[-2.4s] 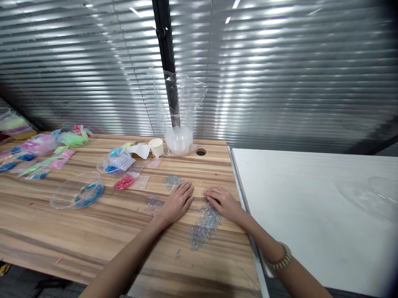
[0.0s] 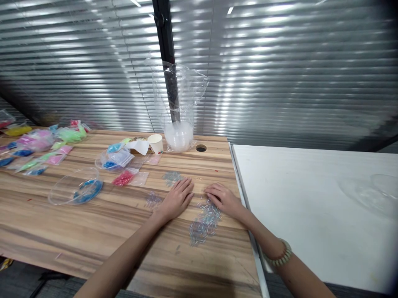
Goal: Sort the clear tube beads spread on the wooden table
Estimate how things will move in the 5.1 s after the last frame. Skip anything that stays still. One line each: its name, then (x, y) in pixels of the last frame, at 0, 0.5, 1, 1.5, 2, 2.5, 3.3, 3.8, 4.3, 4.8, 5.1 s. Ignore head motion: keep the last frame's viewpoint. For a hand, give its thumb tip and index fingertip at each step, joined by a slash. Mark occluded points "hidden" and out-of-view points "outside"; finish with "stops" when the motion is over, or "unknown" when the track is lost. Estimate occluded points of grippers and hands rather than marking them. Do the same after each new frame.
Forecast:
left hand: (192, 195)/(195, 186) (192, 195)/(195, 186) (192, 195)/(195, 186) (192, 195)/(195, 186) (193, 195)/(195, 186) (191, 194)/(195, 186) (183, 188)/(189, 188) (186, 190)/(190, 190) (189, 192)/(190, 189) (201, 207)/(207, 205) (200, 205)/(206, 202)
right hand: (209, 195)/(202, 194) (209, 195)/(202, 193) (209, 194)/(202, 194) (209, 195)/(202, 194) (209, 195)/(202, 194) (208, 195)/(202, 194) (220, 186)/(212, 184) (227, 180)/(221, 179) (225, 182)/(219, 180) (218, 185)/(212, 184) (219, 184)/(213, 182)

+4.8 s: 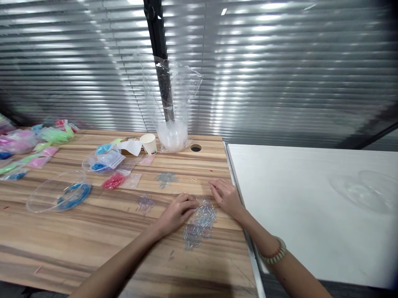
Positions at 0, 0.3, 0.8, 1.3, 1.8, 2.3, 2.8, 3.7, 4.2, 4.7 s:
left hand: (196, 210)/(202, 207) (194, 207)/(201, 204) (193, 207)/(198, 207) (189, 202)/(196, 203) (188, 200)/(193, 205) (189, 199)/(191, 203) (189, 199)/(188, 204) (188, 203)/(185, 203) (191, 204)/(193, 205) (192, 208)/(195, 207)
right hand: (213, 186)/(207, 185) (214, 185)/(208, 183) (211, 189)/(204, 188) (214, 186)/(207, 184) (214, 186)/(206, 185) (213, 188)/(205, 186) (212, 185)/(204, 183) (221, 178)/(214, 174) (233, 171)/(227, 170) (227, 173)/(222, 171)

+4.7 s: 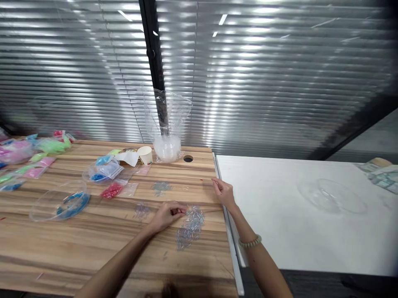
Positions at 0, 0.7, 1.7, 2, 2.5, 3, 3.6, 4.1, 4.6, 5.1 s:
left hand: (185, 214)/(187, 213) (182, 212)/(182, 200) (150, 212)/(152, 215) (164, 217)/(171, 211) (181, 227)/(187, 212) (176, 236)/(184, 217) (173, 242)/(180, 225) (158, 246)/(162, 223) (157, 246)/(161, 224) (161, 250)/(168, 228)
right hand: (215, 183)/(211, 181) (213, 183)/(208, 181) (190, 205)/(189, 208) (192, 205)/(189, 208) (192, 216)/(184, 211) (190, 217)/(183, 210) (194, 209)/(188, 204) (188, 222)/(182, 215) (168, 241)/(166, 228) (183, 223)/(177, 215)

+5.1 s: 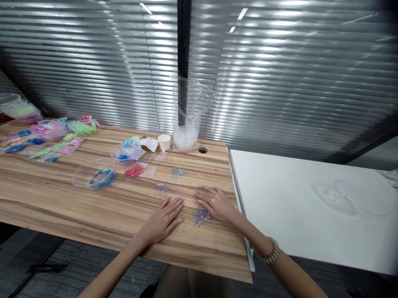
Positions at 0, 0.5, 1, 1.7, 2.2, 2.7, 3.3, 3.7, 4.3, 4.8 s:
left hand: (180, 222)/(186, 205) (177, 211)/(177, 193) (184, 218)/(193, 205) (197, 206)/(204, 198) (200, 212)/(209, 205) (197, 202)/(202, 190) (198, 208)/(204, 197) (192, 198)/(194, 185) (204, 204)/(211, 196) (201, 203)/(209, 197)
right hand: (201, 202)/(195, 195) (203, 183)/(199, 175) (216, 176)/(212, 175) (214, 176)/(212, 178) (214, 176)/(212, 178) (213, 176)/(210, 177) (213, 178)/(209, 180) stops

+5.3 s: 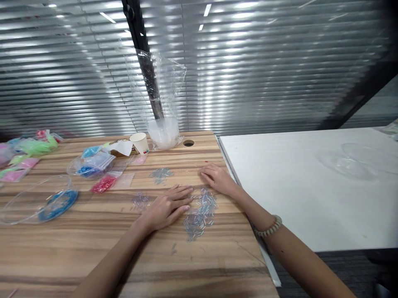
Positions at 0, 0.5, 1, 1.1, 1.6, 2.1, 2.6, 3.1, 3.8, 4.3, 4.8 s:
left hand: (188, 208)/(197, 201) (181, 198)/(189, 187) (182, 199)/(188, 185) (182, 200)/(189, 187) (186, 203)/(194, 193) (189, 207)/(196, 196) (192, 210)/(198, 199) (191, 209)/(198, 199) stops

